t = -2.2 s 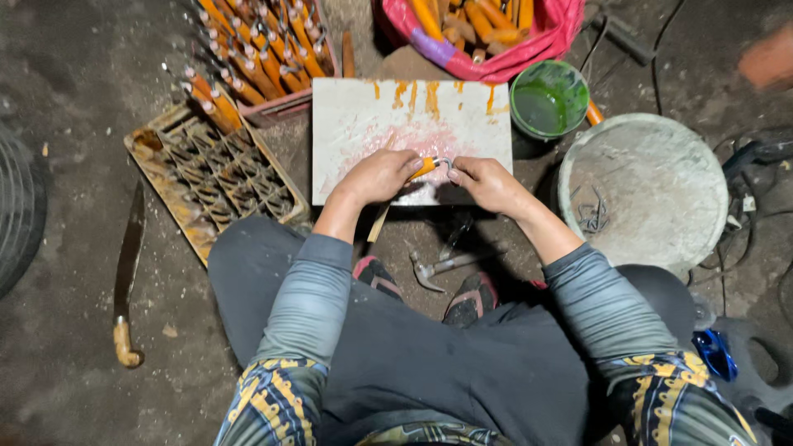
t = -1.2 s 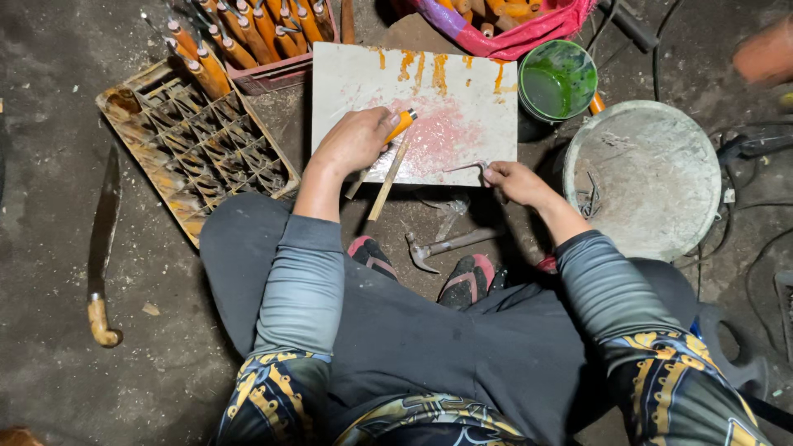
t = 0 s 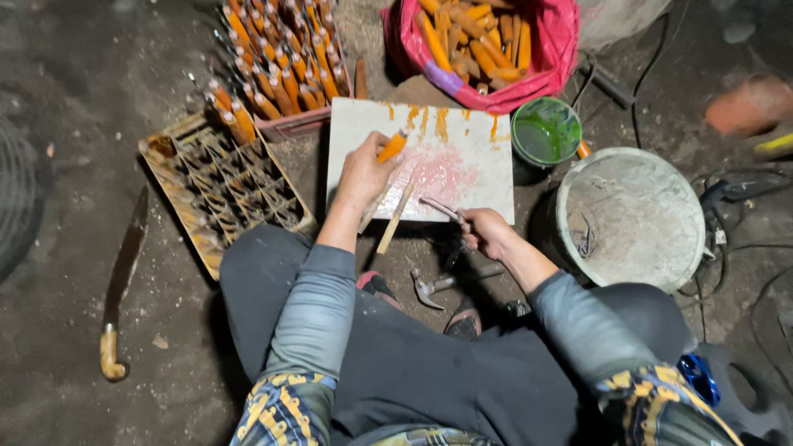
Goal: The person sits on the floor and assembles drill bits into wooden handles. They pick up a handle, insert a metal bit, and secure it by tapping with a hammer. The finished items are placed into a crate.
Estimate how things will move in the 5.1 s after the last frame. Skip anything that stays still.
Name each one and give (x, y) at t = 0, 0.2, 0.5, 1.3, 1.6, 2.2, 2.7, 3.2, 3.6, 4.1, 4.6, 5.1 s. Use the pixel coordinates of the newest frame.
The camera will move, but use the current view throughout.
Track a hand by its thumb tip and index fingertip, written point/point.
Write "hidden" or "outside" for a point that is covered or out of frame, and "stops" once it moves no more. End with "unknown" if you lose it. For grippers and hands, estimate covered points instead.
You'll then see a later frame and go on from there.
orange wooden handle: (387, 154) (400, 165) (421, 178) (422, 188) (423, 216) (423, 236) (417, 256) (425, 240) (429, 238) (422, 242) (421, 252) (423, 243)
curved metal bit: (449, 212) (467, 188) (474, 183) (491, 186) (483, 210) (465, 233) (480, 235) (483, 224) (475, 228) (469, 236) (479, 233) (484, 226)
left hand: (402, 157)/(388, 144) (418, 171)/(406, 155) (438, 188)/(428, 168) (437, 198)/(435, 176) (432, 224)/(437, 210) (436, 226)/(446, 231) (443, 242)/(453, 242) (443, 228)/(448, 227) (444, 224)/(448, 232) (438, 244)/(442, 228) (444, 230)/(458, 236) (444, 224)/(452, 234)
right hand: (460, 208)/(462, 222) (482, 198)/(483, 214) (488, 192)/(486, 213) (500, 208)/(504, 220) (494, 229)/(505, 229) (468, 246)/(476, 241) (495, 246)/(497, 237) (491, 241)/(504, 239) (481, 246)/(495, 243) (481, 250)/(482, 243) (504, 248)/(499, 238) (501, 242)/(504, 237)

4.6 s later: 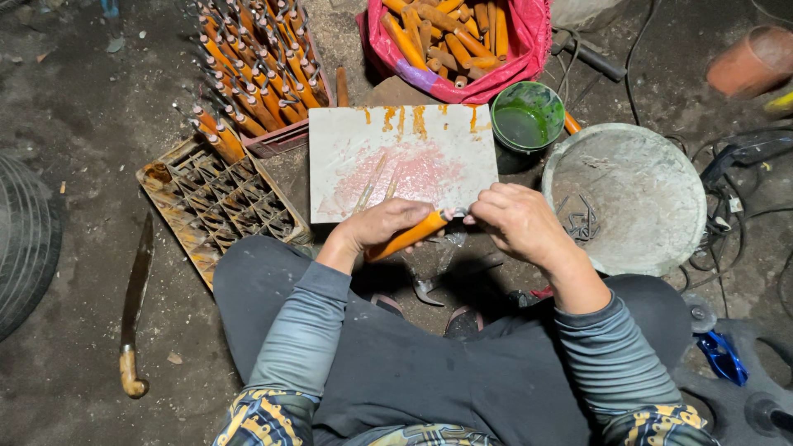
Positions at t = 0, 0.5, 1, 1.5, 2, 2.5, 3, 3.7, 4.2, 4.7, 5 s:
orange wooden handle: (408, 237) (410, 228) (414, 224) (427, 208) (444, 206) (430, 214) (433, 230) (434, 236) (440, 242) stops
curved metal bit: (460, 212) (463, 205) (454, 210) (424, 140) (429, 137) (406, 142) (410, 148) (411, 153) (420, 153) stops
left hand: (426, 213)/(444, 218) (428, 207)/(438, 217) (426, 207)/(434, 215) (429, 181)/(425, 169) (441, 182)/(413, 136) (444, 189)/(424, 161) (444, 199)/(431, 170) (450, 207)/(426, 178) (457, 211)/(440, 179) (459, 219)/(440, 185) (459, 212)/(450, 185)
right hand: (486, 225)/(479, 215) (481, 219)/(483, 213) (463, 225)/(468, 220) (461, 196)/(477, 167) (430, 216)/(431, 213) (418, 228)/(424, 216) (452, 214)/(425, 236) (450, 222)/(420, 244) (454, 222)/(429, 218) (456, 224)/(426, 254) (461, 216)/(431, 240)

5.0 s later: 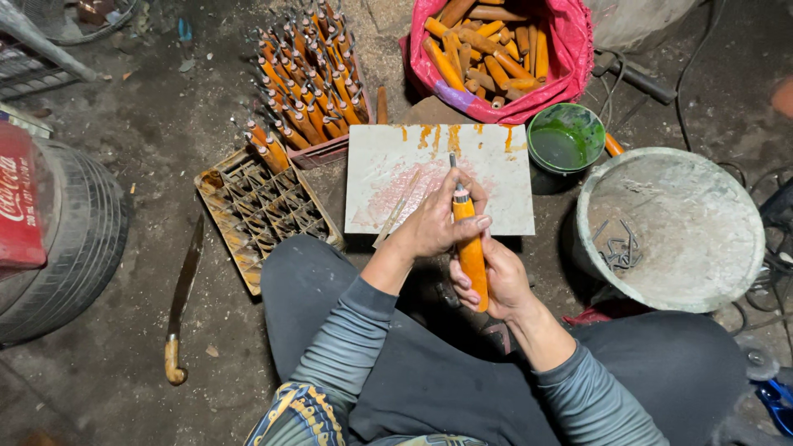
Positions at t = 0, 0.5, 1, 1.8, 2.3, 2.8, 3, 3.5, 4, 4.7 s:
orange wooden handle: (471, 253) (466, 250) (466, 250) (466, 252) (464, 251) (470, 239) (469, 238) (457, 240) (430, 211) (445, 216)
curved metal bit: (455, 168) (445, 170) (441, 172) (448, 169) (449, 168) (460, 161) (457, 159) (446, 169) (425, 176) (443, 187)
left hand: (487, 224)/(479, 198) (483, 226)/(467, 195) (482, 225)/(466, 189) (488, 223)/(465, 192) (485, 218)/(468, 195) (436, 200)/(394, 154) (435, 206)/(407, 170) (475, 222)/(453, 170) (449, 210)/(426, 175) (463, 211)/(446, 184)
right hand: (490, 229)/(459, 251) (481, 234)/(452, 250) (488, 240)/(455, 241) (478, 243)/(451, 246) (479, 237)/(453, 256) (475, 222)/(455, 240) (450, 233)/(446, 234) (451, 270)/(452, 236) (560, 145)/(570, 137) (577, 150)/(607, 157)

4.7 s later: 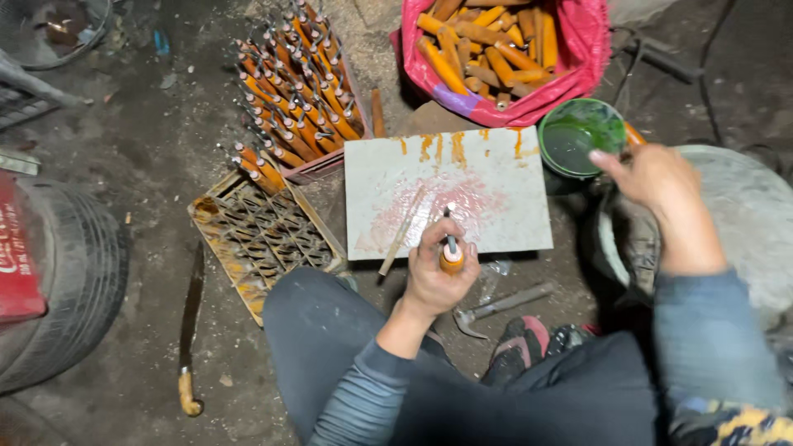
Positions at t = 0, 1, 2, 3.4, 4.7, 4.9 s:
orange wooden handle: (452, 259) (459, 298) (448, 282) (461, 303) (451, 279) (450, 278)
curved metal bit: (449, 227) (466, 265) (448, 244) (498, 264) (459, 231) (454, 227)
left hand: (472, 250)/(451, 226) (482, 294)/(467, 268) (483, 279)/(454, 247) (475, 306)/(495, 273) (469, 285)/(462, 237) (467, 281)/(457, 233)
right hand: (594, 161)/(628, 165) (498, 316)/(479, 295) (469, 328)/(473, 289) (487, 338)/(478, 308) (477, 314)/(470, 269) (463, 319)/(464, 274)

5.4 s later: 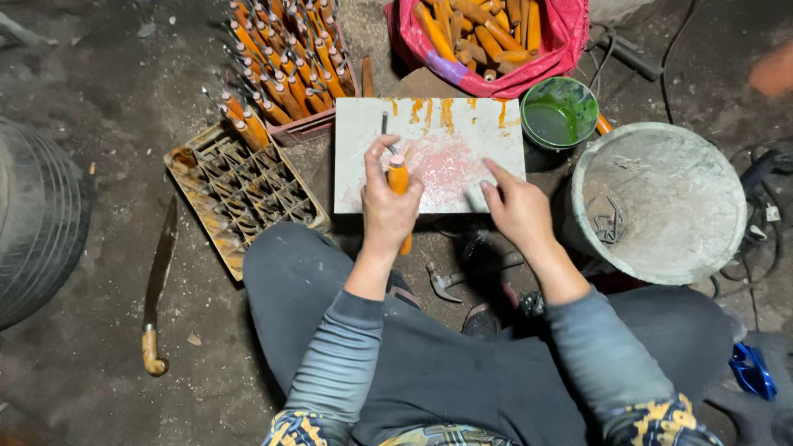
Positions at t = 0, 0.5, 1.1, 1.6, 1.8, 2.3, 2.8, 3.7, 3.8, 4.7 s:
orange wooden handle: (400, 202) (401, 195) (400, 191) (414, 186) (421, 190) (423, 193) (421, 191) (430, 189) (433, 187) (459, 218)
curved metal bit: (385, 134) (387, 133) (387, 132) (405, 137) (414, 138) (416, 141) (414, 140) (426, 146) (428, 142) (458, 178)
left hand: (416, 173)/(391, 138) (415, 174)/(392, 137) (414, 174)/(392, 136) (429, 180)/(410, 140) (437, 189)/(418, 142) (439, 187)/(419, 145) (434, 185)/(418, 143) (447, 184)/(432, 147) (448, 181)/(433, 145) (480, 210)/(461, 182)
right hand: (483, 189)/(485, 162) (447, 197)/(449, 172) (444, 190)/(443, 187) (483, 169)/(455, 160) (468, 184)/(441, 170) (458, 191)/(440, 168) (444, 202)/(436, 176) (537, 134)/(548, 134) (538, 132)/(553, 131) (459, 271)/(495, 210)

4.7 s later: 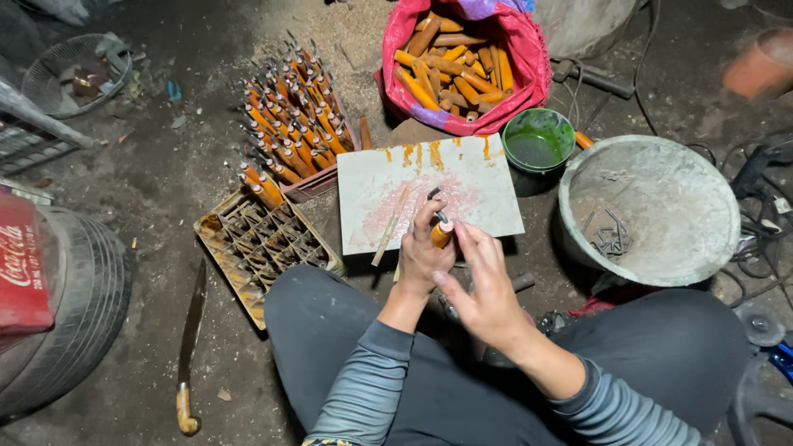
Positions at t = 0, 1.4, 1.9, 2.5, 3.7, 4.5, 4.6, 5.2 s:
curved metal bit: (434, 201) (437, 202) (441, 203) (453, 201) (444, 199) (448, 200) (448, 200) (442, 197)
left hand: (459, 227)/(435, 203) (458, 239)/(440, 206) (462, 239)/(442, 205) (464, 245)/(454, 206) (459, 240)/(445, 202) (462, 241)/(451, 205) (463, 239)/(449, 204) (463, 239)/(445, 200)
right hand: (436, 277)/(458, 219) (437, 273)/(464, 221) (442, 266)/(463, 220) (452, 257)/(449, 231) (442, 268)/(459, 222) (447, 254)/(449, 226) stops

